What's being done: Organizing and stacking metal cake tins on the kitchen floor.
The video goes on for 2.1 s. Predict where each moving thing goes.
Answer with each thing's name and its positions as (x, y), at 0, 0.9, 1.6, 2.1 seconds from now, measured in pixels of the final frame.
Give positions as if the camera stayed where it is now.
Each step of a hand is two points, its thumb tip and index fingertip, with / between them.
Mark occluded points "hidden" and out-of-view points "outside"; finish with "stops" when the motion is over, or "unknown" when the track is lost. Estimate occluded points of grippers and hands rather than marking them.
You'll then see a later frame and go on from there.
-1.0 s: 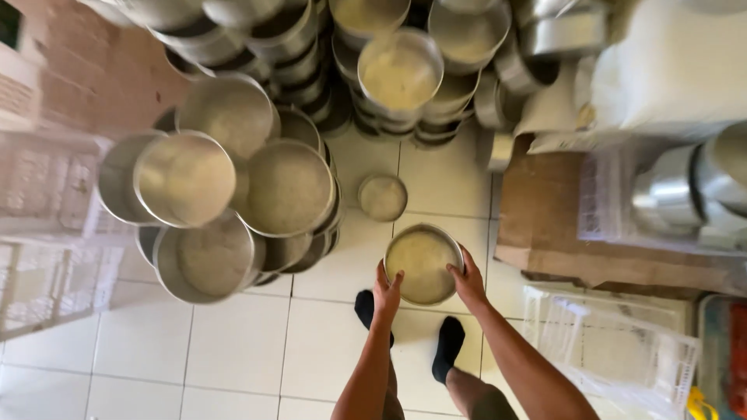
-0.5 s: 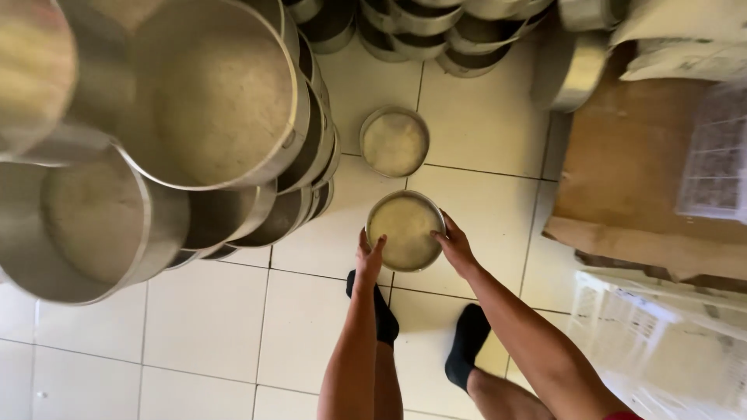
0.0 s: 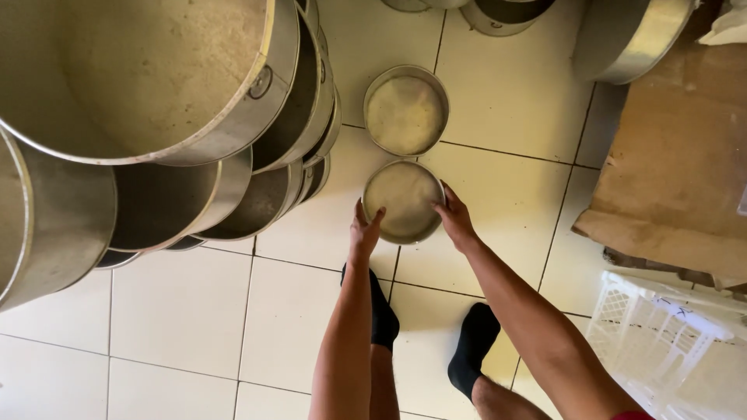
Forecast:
round metal cake tin: (404, 202) (421, 242) stops
left hand: (382, 208)/(363, 195) (371, 261)/(343, 247) (369, 337)/(350, 277) outside/(380, 316)
right hand: (433, 203)/(438, 179) (484, 258)/(499, 233) (665, 362)/(659, 299) unknown

